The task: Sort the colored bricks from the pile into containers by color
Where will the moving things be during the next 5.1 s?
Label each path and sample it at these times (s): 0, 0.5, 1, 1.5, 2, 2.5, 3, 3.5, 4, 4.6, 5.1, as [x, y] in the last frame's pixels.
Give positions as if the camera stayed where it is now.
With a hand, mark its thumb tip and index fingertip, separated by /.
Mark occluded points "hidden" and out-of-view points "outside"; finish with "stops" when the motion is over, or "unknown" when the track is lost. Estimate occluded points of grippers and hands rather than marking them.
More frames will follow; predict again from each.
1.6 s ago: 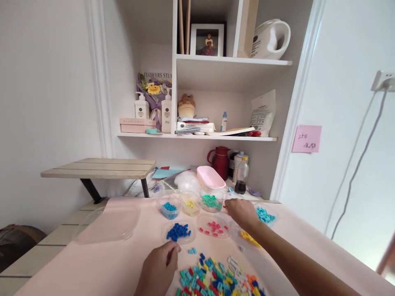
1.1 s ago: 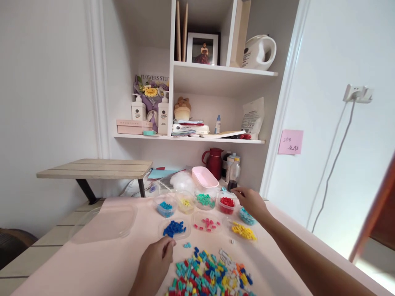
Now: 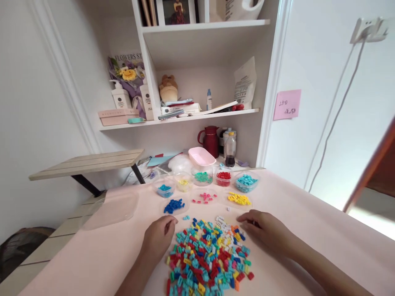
left hand: [173, 222]/[178, 226] [176, 224]/[182, 221] [177, 227]/[186, 223] [174, 224]/[181, 221] [158, 219]/[164, 213] outside/[159, 266] [199, 287]/[189, 241] [174, 221]/[188, 206] [182, 219]/[191, 218] [177, 225]/[190, 220] [180, 224]/[188, 223]
right hand: [246, 223]/[239, 223] [239, 218]/[229, 210] [238, 220]/[229, 219] [237, 221]/[228, 220] [237, 221]/[228, 221] [240, 220]/[230, 219] [242, 225]/[233, 228] [242, 224]/[234, 228] [242, 224]/[234, 227] [250, 228]/[239, 225] [250, 235]/[237, 226]

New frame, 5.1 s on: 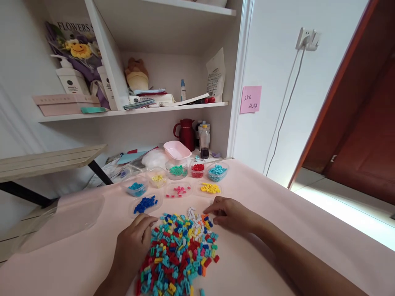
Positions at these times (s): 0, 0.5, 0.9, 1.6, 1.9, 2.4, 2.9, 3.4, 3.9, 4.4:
small red brick: hidden hidden hidden hidden hidden hidden [191, 240] [206, 214] [209, 214] [212, 214]
right hand: [217, 222]/[206, 215] [218, 224]/[213, 220] [211, 215]/[207, 215] outside [194, 277]/[184, 276] [206, 220]/[200, 223] [199, 243]/[193, 240] [209, 220]/[208, 215] [222, 216]/[218, 216] [222, 214]/[215, 214]

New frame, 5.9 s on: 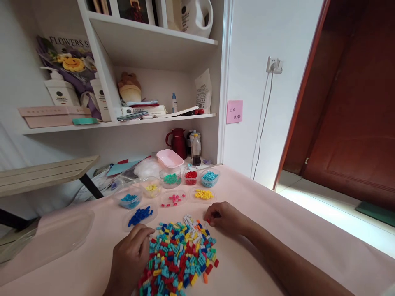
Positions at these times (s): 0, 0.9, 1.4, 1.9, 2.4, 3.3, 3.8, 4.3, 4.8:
right hand: [213, 223]/[206, 222] [196, 168]/[193, 166] [194, 187]/[191, 192] [197, 216]/[192, 219] [195, 231]/[187, 236] [196, 240]/[190, 244] [194, 241]/[189, 248] [190, 242]/[190, 247] [191, 246]/[189, 249]

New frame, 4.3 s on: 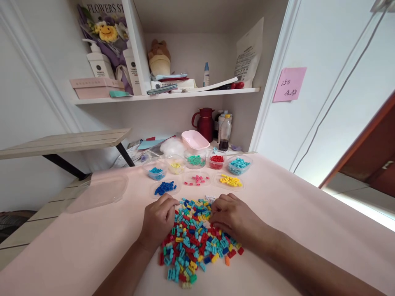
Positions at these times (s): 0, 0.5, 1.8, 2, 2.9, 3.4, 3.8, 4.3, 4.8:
right hand: [212, 222]/[211, 226] [214, 226]/[211, 228] [243, 207]/[236, 203] [244, 207]/[238, 205] [244, 212]/[235, 208] [239, 206]/[236, 204] [226, 153]/[223, 152] [222, 181]/[218, 184] [222, 218]/[215, 216]

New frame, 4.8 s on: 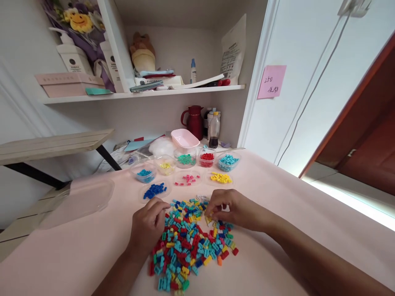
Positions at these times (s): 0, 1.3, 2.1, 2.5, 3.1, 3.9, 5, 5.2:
small red brick: [235, 252] [235, 252] [237, 256] [224, 211] [217, 219] hidden [212, 220] [211, 219]
right hand: [213, 218]/[206, 217] [231, 223]/[214, 210] [256, 263]/[241, 263] [228, 213]/[223, 215] [223, 222]/[216, 221] [226, 229]/[213, 223] [222, 224]/[215, 221] [222, 224]/[211, 219]

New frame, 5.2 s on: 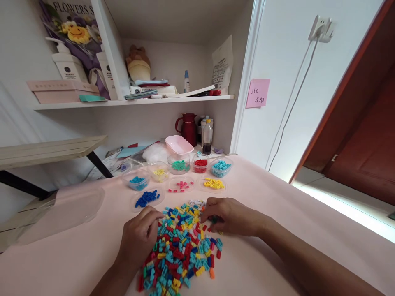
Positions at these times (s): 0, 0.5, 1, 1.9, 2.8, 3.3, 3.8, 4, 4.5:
right hand: [215, 231]/[204, 226] [211, 228]/[205, 231] [214, 227]/[208, 229] [211, 223]/[206, 227] [204, 154]/[200, 153] [211, 187]/[206, 190] [219, 198]/[212, 198] [217, 204]/[210, 204] [212, 217]/[205, 214]

